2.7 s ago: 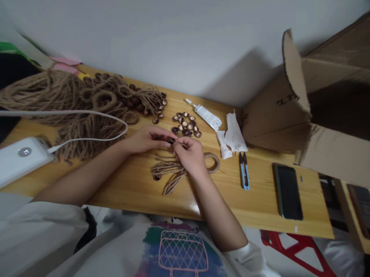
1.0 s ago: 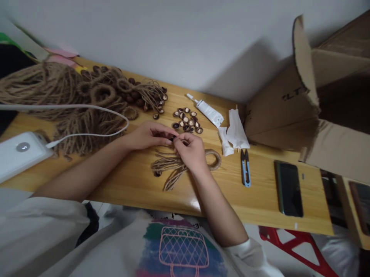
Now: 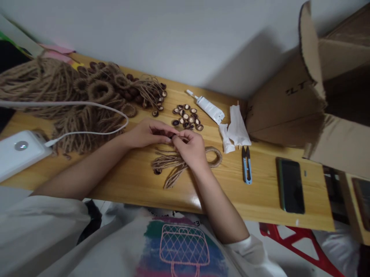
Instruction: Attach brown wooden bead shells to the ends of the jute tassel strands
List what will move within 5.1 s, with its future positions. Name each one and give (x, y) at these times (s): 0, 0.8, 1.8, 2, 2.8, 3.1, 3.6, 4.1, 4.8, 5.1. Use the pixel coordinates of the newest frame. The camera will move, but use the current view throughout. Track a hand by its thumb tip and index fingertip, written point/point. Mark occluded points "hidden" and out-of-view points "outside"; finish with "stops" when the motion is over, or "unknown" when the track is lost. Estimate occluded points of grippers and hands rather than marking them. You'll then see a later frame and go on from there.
brown wooden bead shell: (171, 136) (171, 137) (171, 137) (172, 136) (171, 136) (173, 136) (176, 132) (181, 129) stops
left hand: (173, 142)/(178, 135) (171, 142)/(178, 135) (172, 142)/(178, 134) (172, 141)/(178, 134) (173, 143)/(178, 133) (172, 143)/(177, 132) (174, 140)/(178, 129) (184, 117)/(183, 116) (189, 121)/(186, 125) (188, 120)/(187, 126)
right hand: (174, 137)/(174, 142) (174, 137)/(174, 142) (174, 137)/(174, 142) (175, 137)/(174, 143) (175, 137)/(173, 140) (175, 136)/(174, 138) (176, 133)/(177, 136) (183, 130)/(183, 133) stops

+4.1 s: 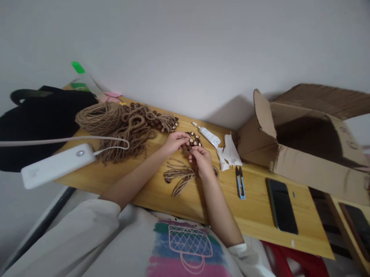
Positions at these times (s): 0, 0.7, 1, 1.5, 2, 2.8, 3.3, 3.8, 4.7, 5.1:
brown wooden bead shell: (189, 148) (190, 148) (190, 148) (190, 148) (190, 148) (190, 148) (190, 148) (190, 148) (178, 157) (175, 162)
left hand: (191, 141)/(190, 140) (194, 144)/(192, 147) (194, 143)/(193, 147) (195, 142)/(193, 147) (194, 142)/(192, 147) (194, 142)/(192, 148) (194, 143)/(192, 148) (194, 143)/(192, 147) (194, 146)/(195, 137) (199, 153)/(203, 140)
right hand: (191, 149)/(190, 152) (191, 149)/(190, 152) (190, 148)/(190, 152) (190, 148)/(190, 153) (190, 148)/(190, 152) (190, 148)/(190, 152) (190, 148)/(189, 152) (190, 148)/(190, 153) (181, 158)/(179, 160) (180, 164)/(177, 165)

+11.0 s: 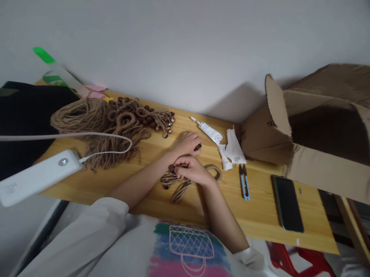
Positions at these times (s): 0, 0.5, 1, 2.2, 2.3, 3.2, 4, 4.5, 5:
left hand: (199, 147)/(198, 145) (198, 148)/(197, 146) (198, 148)/(197, 148) (196, 142)/(196, 142) (196, 142)/(196, 142) (198, 142)/(197, 140) stops

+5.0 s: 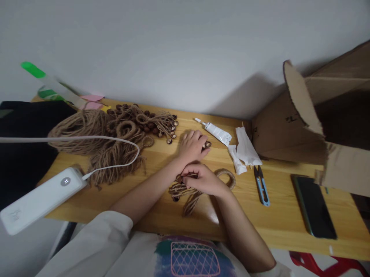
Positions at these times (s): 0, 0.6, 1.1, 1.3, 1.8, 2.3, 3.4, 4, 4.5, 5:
left hand: (208, 149)/(206, 140) (208, 149)/(208, 142) (208, 148)/(209, 142) (208, 147)/(208, 142) (207, 147)/(206, 142) (208, 148)/(200, 140) (206, 146)/(202, 144) (206, 146)/(201, 146) (206, 147)/(202, 141) (212, 154)/(213, 146)

